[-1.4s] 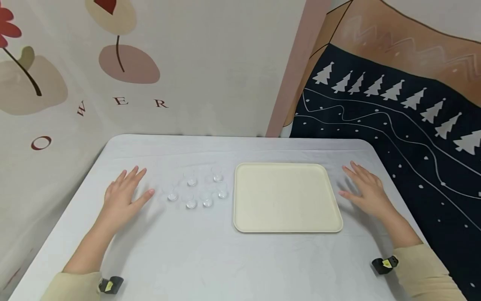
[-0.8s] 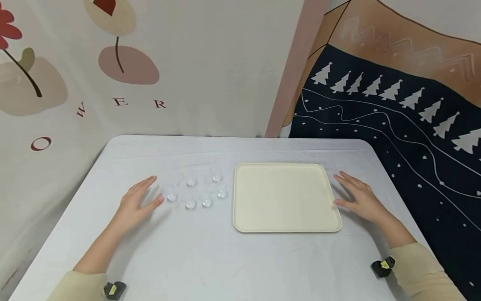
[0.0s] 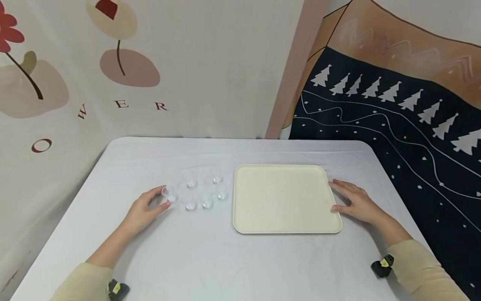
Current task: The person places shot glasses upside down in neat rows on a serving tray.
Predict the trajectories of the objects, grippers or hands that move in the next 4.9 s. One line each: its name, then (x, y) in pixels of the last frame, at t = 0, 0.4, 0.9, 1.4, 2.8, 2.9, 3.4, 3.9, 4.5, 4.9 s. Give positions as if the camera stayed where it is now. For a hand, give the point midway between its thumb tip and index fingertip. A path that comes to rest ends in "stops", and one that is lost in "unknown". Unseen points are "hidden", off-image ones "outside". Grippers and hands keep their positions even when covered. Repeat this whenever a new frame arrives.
clear shot glass: (170, 195) (170, 195) (170, 195) (168, 194) (191, 190) (195, 189) (215, 187) (237, 187) (262, 187) (270, 186)
left hand: (159, 196) (161, 198) (163, 198) (162, 199) (184, 197) (187, 196) (207, 195) (229, 193) (252, 191) (262, 188)

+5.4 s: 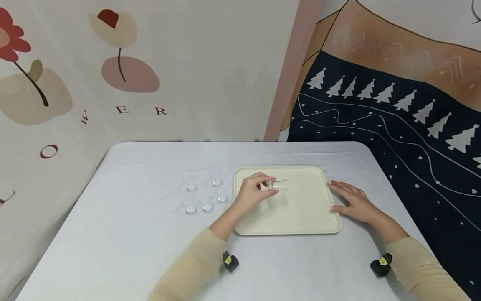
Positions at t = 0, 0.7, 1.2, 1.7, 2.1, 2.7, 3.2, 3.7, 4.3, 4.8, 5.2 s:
clear shot glass: (277, 185) (293, 183) (300, 182) (309, 181) (315, 183) (316, 186) stops
left hand: (271, 185) (285, 181) (293, 179) (304, 177) (311, 178) (314, 181) (316, 184) (317, 182) (310, 179) (300, 179) (283, 183)

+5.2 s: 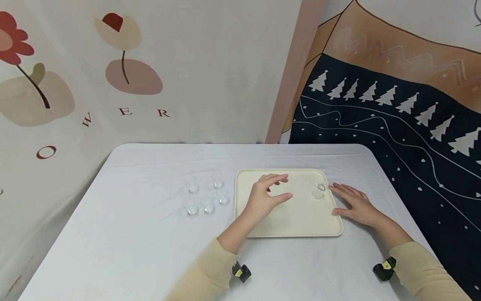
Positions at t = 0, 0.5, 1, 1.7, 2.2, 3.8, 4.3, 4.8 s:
left hand: (284, 185) (260, 192) (230, 197) (193, 203) (183, 201) (183, 209) (181, 209) (187, 208)

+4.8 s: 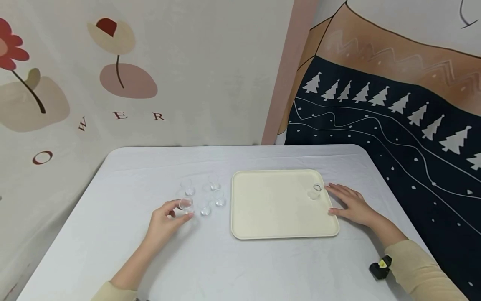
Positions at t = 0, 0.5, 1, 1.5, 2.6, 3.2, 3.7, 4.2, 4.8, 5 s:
clear shot glass: (186, 206) (200, 202) (216, 195) (235, 195) (267, 193) (283, 190) (293, 192) (299, 193) stops
left hand: (183, 210) (197, 206) (213, 200) (228, 196) (264, 188) (282, 186) (293, 187) stops

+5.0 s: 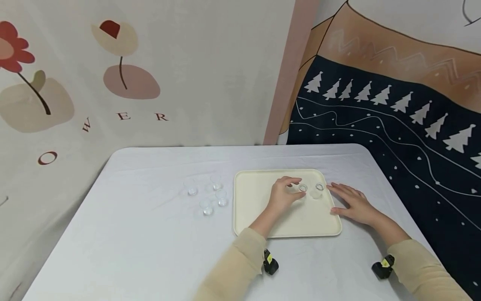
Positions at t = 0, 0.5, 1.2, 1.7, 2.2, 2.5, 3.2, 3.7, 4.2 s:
left hand: (297, 187) (290, 187) (268, 190) (251, 193) (226, 198) (211, 201) (196, 204) (198, 207) (200, 211)

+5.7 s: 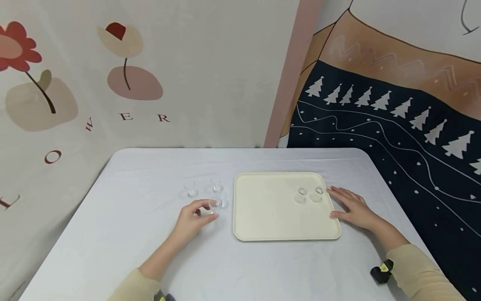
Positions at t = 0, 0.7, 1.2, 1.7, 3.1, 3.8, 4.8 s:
clear shot glass: (213, 207) (235, 202) (248, 203) (267, 199) (285, 196) stops
left hand: (209, 210) (230, 203) (245, 199) (265, 193) (284, 193) (280, 190) (249, 192)

